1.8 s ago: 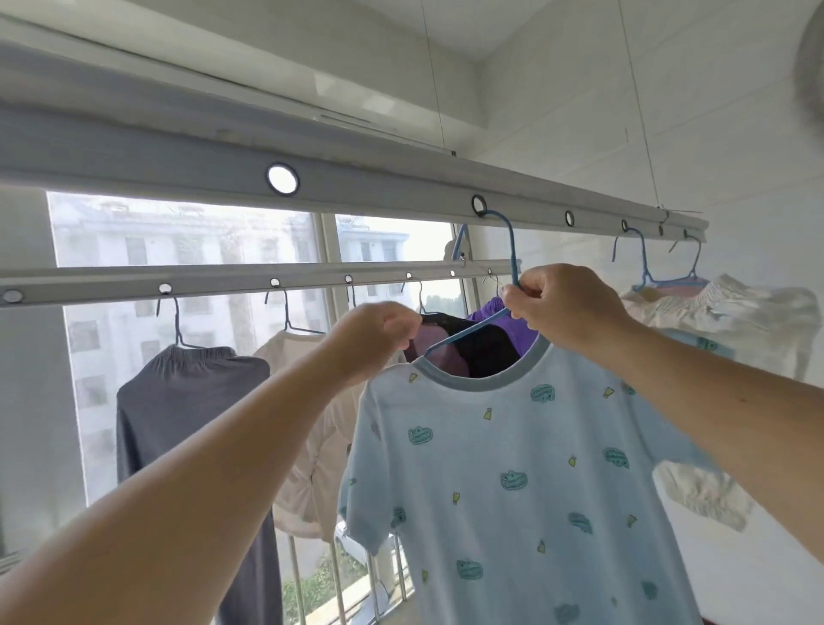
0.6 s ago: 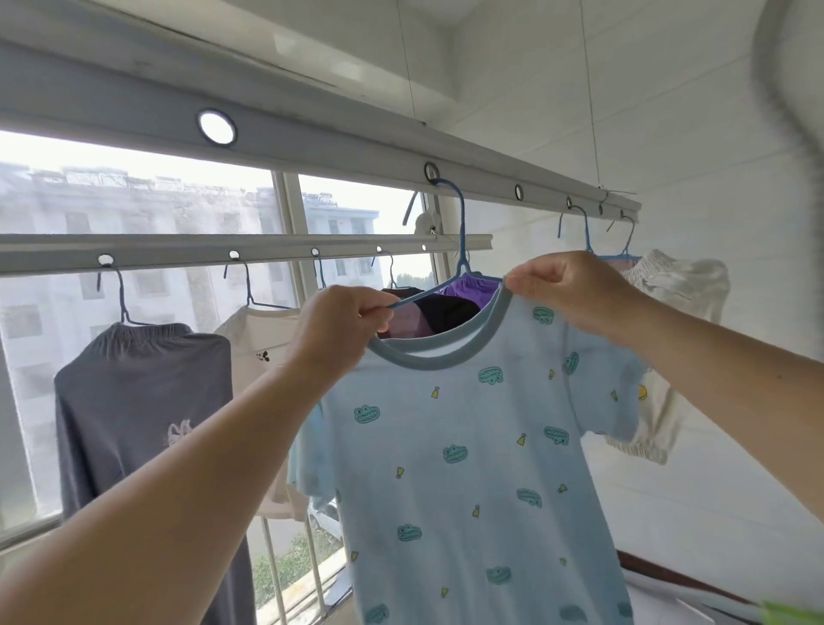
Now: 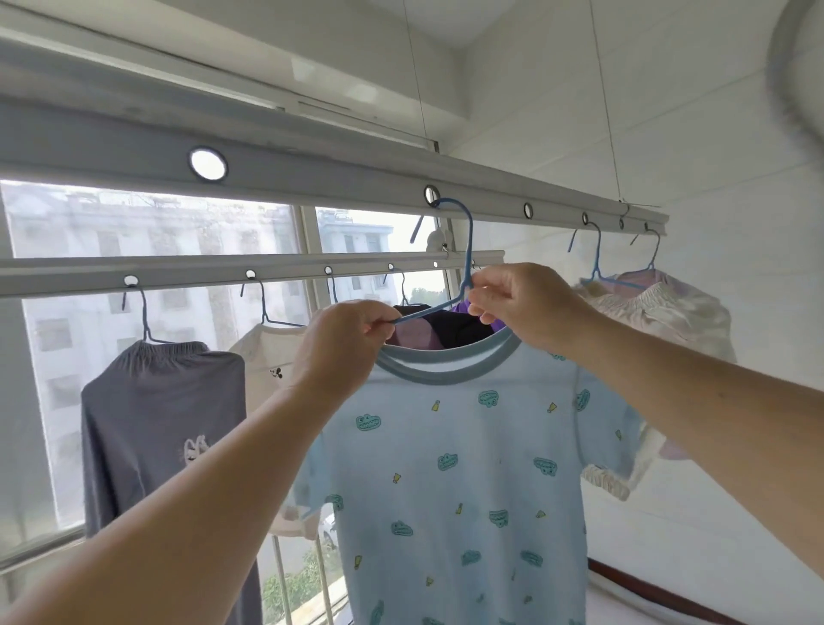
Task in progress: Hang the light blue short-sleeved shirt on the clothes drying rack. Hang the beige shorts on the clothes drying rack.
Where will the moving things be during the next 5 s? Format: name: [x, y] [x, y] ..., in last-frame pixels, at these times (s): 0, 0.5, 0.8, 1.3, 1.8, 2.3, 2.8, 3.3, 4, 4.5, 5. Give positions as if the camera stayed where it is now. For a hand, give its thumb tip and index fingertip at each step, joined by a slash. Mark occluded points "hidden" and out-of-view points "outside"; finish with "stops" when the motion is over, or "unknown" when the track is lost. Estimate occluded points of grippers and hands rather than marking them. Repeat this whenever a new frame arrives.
light blue patterned shirt on hanger: [457, 477] [430, 422] [423, 454] [189, 581] hidden hidden hidden hidden hidden hidden hidden
beige Mickey Mouse shorts on hanger: [663, 338] [663, 338] [663, 338] [663, 338] [663, 338] [663, 338] [663, 338] [663, 338] [663, 338] [664, 362] [639, 340]
left hand: [388, 318]/[399, 312] [386, 251]/[398, 243] [387, 347]/[384, 284] [134, 406]/[110, 333] unknown
right hand: [468, 288]/[461, 284] [485, 248]/[473, 246] [429, 285]/[416, 278] [184, 339]/[167, 335] unknown

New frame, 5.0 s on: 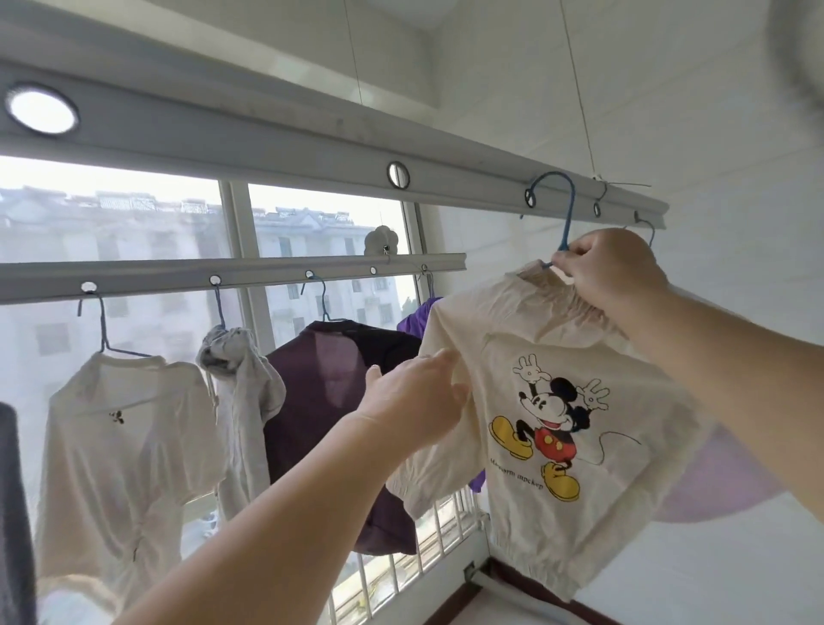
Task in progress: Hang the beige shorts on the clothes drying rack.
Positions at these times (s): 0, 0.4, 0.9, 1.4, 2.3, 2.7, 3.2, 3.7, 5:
beige Mickey Mouse shorts on hanger: [560, 406] [533, 413] outside outside hidden hidden outside outside outside
left hand: [461, 375]/[460, 359] [432, 348]/[436, 339] outside outside unknown
right hand: [554, 249]/[560, 261] [540, 273]/[538, 290] outside outside outside outside outside outside unknown

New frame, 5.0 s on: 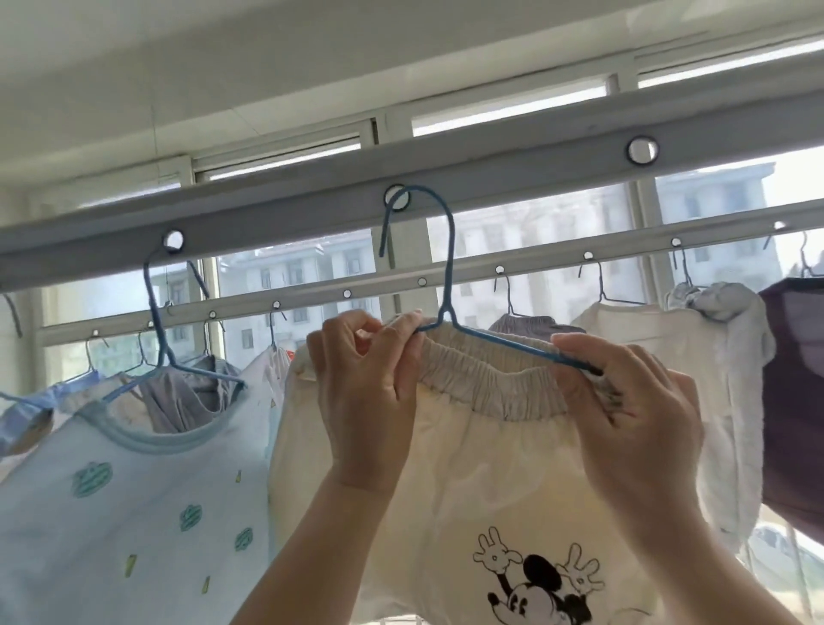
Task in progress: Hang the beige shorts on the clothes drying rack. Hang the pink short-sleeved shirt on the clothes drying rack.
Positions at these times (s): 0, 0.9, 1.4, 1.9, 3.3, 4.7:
beige Mickey Mouse shorts on hanger: [476, 503] [473, 478] [455, 465] [455, 465] hidden hidden
left hand: [415, 329]/[413, 312] [412, 336]/[398, 304] [642, 353]/[642, 321] outside outside outside
right hand: [559, 363]/[551, 341] [518, 361]/[505, 338] [610, 390]/[594, 426] outside outside unknown

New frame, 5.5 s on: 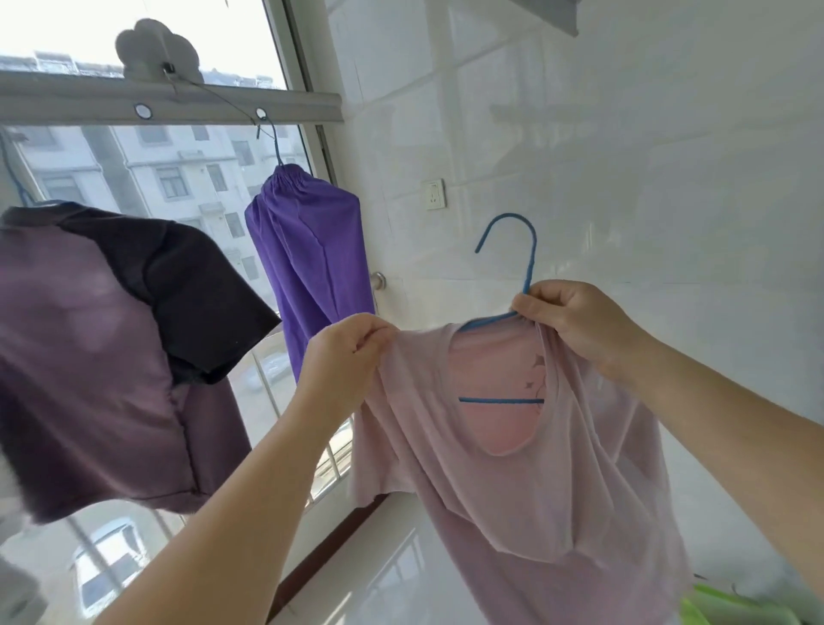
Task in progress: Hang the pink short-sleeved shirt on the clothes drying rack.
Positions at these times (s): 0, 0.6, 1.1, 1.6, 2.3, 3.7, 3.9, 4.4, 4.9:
pink short-sleeved shirt on hanger: [534, 490] [458, 495] [316, 550] outside outside outside outside hidden hidden
left hand: [386, 327]/[401, 332] [369, 381]/[378, 369] [162, 421]/[187, 413] outside unknown
right hand: [512, 297]/[505, 313] [423, 334]/[424, 350] [325, 452]/[338, 440] [200, 421]/[209, 426] outside outside outside unknown

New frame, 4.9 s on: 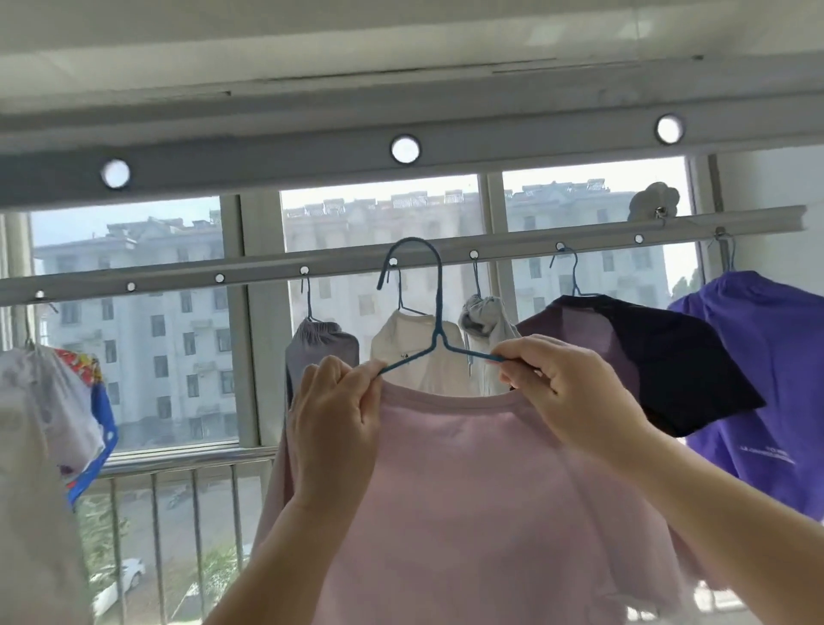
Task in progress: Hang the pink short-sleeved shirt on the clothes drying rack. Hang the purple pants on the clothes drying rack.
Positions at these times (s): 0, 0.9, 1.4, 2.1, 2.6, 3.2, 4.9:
pink short-sleeved shirt on hanger: [457, 522] [299, 476] [260, 506] [247, 553] [247, 553] hidden hidden
purple pants on hanger: [760, 387] [760, 387] [760, 387] [760, 387] [760, 387] [760, 387] [764, 356]
left hand: [376, 377]/[379, 358] [243, 307]/[141, 258] [175, 331]/[104, 296] [477, 333]/[481, 336] [626, 460]/[646, 457] [722, 567]/[732, 561] [743, 339]/[729, 324]
right hand: [500, 364]/[483, 358] [314, 295]/[282, 288] [262, 327]/[224, 317] [436, 366]/[429, 384] [718, 486]/[702, 487] outside [728, 276]/[737, 265]

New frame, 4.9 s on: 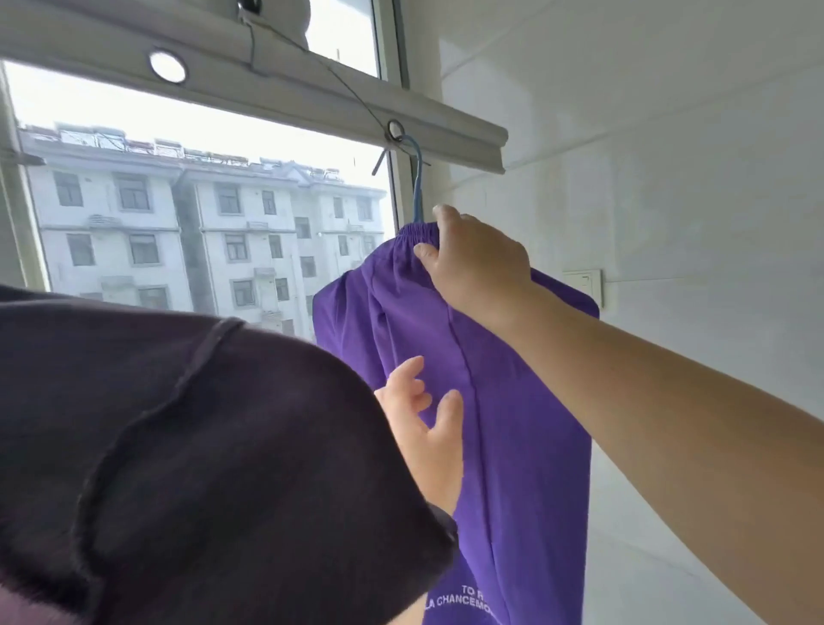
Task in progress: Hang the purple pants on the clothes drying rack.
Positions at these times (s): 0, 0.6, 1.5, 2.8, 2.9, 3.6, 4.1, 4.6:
purple pants on hanger: [483, 419] [499, 397] outside outside outside outside outside outside
left hand: [449, 385]/[424, 349] [451, 368]/[441, 332] outside outside outside outside [537, 609]/[546, 605] outside/[558, 604]
right hand: [421, 235]/[436, 212] [528, 232]/[521, 234] outside outside outside [634, 613]/outside [643, 596]/[632, 548] [618, 547]/[609, 535]

